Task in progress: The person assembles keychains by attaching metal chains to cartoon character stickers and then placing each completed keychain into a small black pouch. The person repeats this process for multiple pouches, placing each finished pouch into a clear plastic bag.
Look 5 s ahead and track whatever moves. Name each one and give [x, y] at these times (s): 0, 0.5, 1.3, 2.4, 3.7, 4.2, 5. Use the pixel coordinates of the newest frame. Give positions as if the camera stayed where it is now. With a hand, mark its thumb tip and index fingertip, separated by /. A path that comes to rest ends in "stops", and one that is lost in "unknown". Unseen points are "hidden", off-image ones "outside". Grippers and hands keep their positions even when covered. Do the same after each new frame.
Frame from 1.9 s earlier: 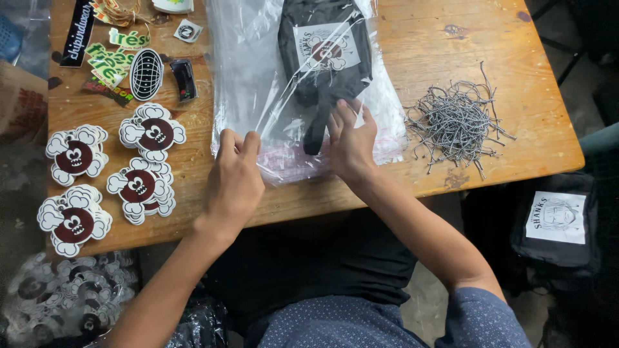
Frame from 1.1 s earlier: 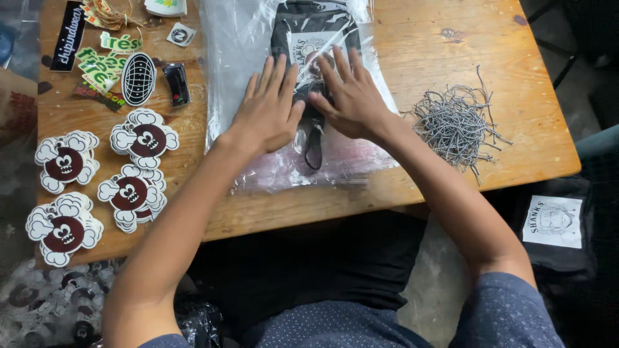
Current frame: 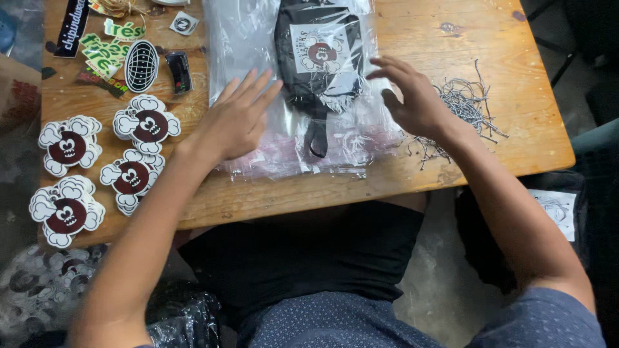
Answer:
clear plastic bag: [295, 82] [295, 82] [295, 82] [283, 78] [295, 63] [294, 69] [295, 79]
small black rectangular sticker: [179, 72] [179, 72] [162, 72] hidden hidden [313, 31] [313, 31]
left hand: [263, 117]/[280, 81] [242, 161]/[275, 138] [147, 93]/[157, 83] [291, 134]/[284, 101] [304, 99]/[318, 95] [292, 124]/[298, 110] [240, 171]/[272, 129]
right hand: [385, 93]/[367, 79] [385, 143]/[367, 131] [195, 97]/[193, 87] [280, 49]/[270, 47] [297, 60]/[306, 29] [299, 128]/[318, 81] [382, 150]/[373, 121]

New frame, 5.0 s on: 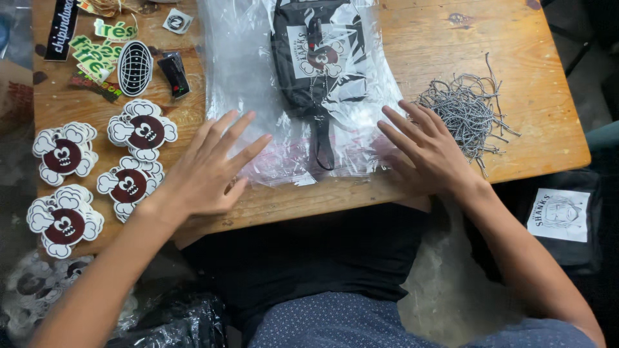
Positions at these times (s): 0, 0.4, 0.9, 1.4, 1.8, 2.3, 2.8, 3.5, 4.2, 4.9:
black pouch with white Shanks patch: [320, 56] [320, 56] [319, 63] [319, 64] [321, 64] [323, 66] [326, 72] [325, 73] [327, 70] [326, 57]
clear plastic bag: [295, 82] [295, 82] [293, 66] [290, 56] [292, 55] [293, 57] [293, 61] [294, 64] [296, 62] [298, 51]
small black rectangular sticker: [312, 29] [312, 29] [311, 40] [312, 47] [314, 53] [316, 54] stops
left hand: [240, 179]/[271, 136] [255, 176]/[275, 146] [243, 143]/[265, 134] [231, 93]/[239, 101] [215, 102]/[239, 119] [229, 123]/[242, 132] [215, 81]/[227, 96] [241, 87]/[223, 100] [297, 144]/[297, 89] [286, 99]/[278, 30]
right hand: [387, 155]/[378, 125] [391, 163]/[369, 129] [390, 112]/[372, 113] [393, 71]/[381, 87] [398, 75]/[383, 90] [398, 76]/[384, 92] [392, 69]/[381, 90] [371, 85]/[385, 78] [359, 100]/[374, 100] [319, 112]/[308, 86]

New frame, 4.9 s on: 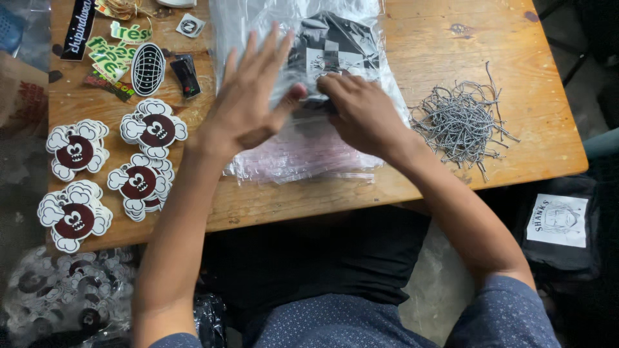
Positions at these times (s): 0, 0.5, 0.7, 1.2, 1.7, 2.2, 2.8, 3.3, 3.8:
black pouch with white Shanks patch: [334, 60] [462, 67] [431, 102] [243, 170] outside outside outside outside hidden
clear plastic bag: [308, 53] [475, 57] [443, 88] [233, 149] outside outside outside outside hidden
left hand: [302, 93]/[292, 30] [325, 89]/[304, 92] [346, 82]/[326, 60] [124, 238]/[123, 201] outside outside outside outside [318, 210]/[325, 186]
right hand: [328, 110]/[318, 85] [561, 60]/[524, 38] [521, 120]/[502, 96] [303, 132]/[271, 139] outside outside outside outside [364, 196]/[362, 182]

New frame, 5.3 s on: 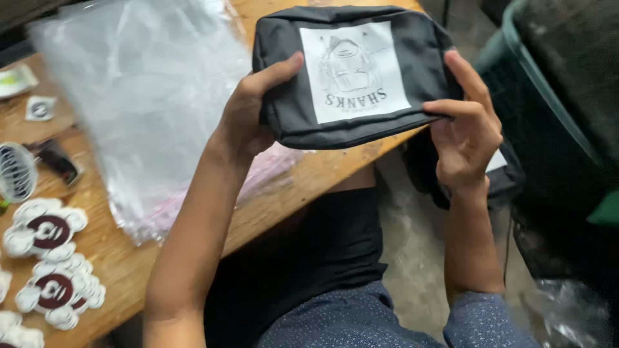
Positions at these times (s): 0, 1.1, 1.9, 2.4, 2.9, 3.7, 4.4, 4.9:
black pouch with white Shanks patch: [354, 75] [143, 103] [145, 108] [157, 111] [155, 90] [172, 127] stops
left hand: [301, 59]/[330, 52] [119, 121]/[122, 118] [112, 128]/[114, 124] [114, 126]/[107, 132] [60, 119]/[78, 103] [136, 127]/[89, 104] [275, 99]/[273, 82] [355, 56]/[356, 40]
right hand: [442, 119]/[428, 105] [194, 31]/[195, 25] [193, 53]/[203, 46] [211, 67]/[205, 42] [208, 30]/[227, 43] [210, 129]/[246, 125] [328, 58]/[335, 51] [344, 21]/[347, 23]

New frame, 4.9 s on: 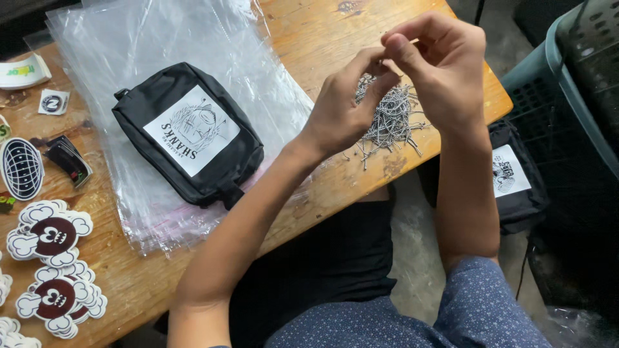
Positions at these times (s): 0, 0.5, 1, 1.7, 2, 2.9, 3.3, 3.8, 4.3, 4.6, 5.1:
thin black-and-white cord: [385, 56] [287, 114] [262, 118] [229, 123] [218, 125] [180, 113] [181, 115] [178, 125] [196, 103] [221, 135] hidden
cartoon skull-and-crossbones tag: [52, 235] [52, 235] [52, 235] [57, 179] [152, 111] [183, 127] [182, 127] [188, 135] [190, 131] [217, 154] [206, 147]
left hand: [396, 76]/[397, 59] [265, 152]/[272, 139] outside outside [101, 126]/[106, 148] [162, 134]/[161, 127] [166, 135]/[161, 126] [171, 136]/[174, 121] [184, 139]/[186, 124] [231, 213]/[239, 164] [213, 169]/[187, 193]
right hand: [386, 37]/[387, 39] outside/[329, 10] [29, 269]/outside outside/[44, 171] [142, 85]/[170, 100] [194, 111]/[190, 110] [194, 112]/[191, 111] [182, 126]/[171, 121] [196, 77]/[201, 78] [215, 144]/[214, 142] [237, 170]/[231, 173]

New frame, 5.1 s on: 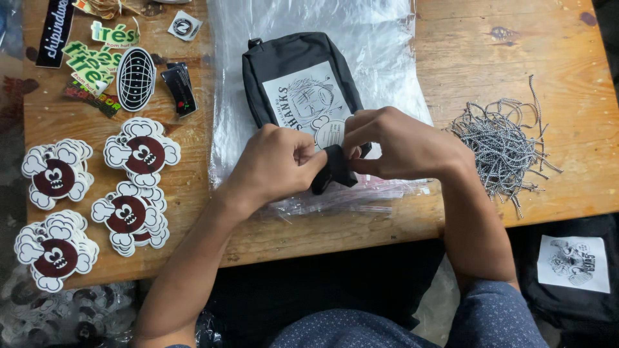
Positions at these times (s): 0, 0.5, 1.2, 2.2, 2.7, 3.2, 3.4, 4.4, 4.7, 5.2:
thin black-and-white cord: hidden hidden [334, 141] [347, 115] [354, 119] [312, 116] [314, 118] [311, 133] stops
cartoon skull-and-crossbones tag: [329, 131] [329, 131] [324, 129] [330, 132] [347, 126] [327, 139] [326, 135] [330, 137] [337, 136] [331, 132]
left hand: [325, 155]/[294, 170] [327, 162]/[325, 170] [308, 110]/[309, 127] [318, 121]/[317, 111] [314, 114]/[319, 110] [306, 108]/[309, 105] [311, 109]/[314, 110] [310, 112]/[312, 114] [315, 116]/[318, 108] [317, 121]/[325, 113]
right hand: [350, 166]/[341, 166] [343, 162]/[336, 161] [387, 129]/[356, 137] [361, 96]/[362, 86] [368, 96]/[365, 84] [318, 106]/[316, 100] [318, 105]/[318, 96] [316, 112]/[313, 106] [323, 127]/[319, 122] [323, 114]/[313, 121]

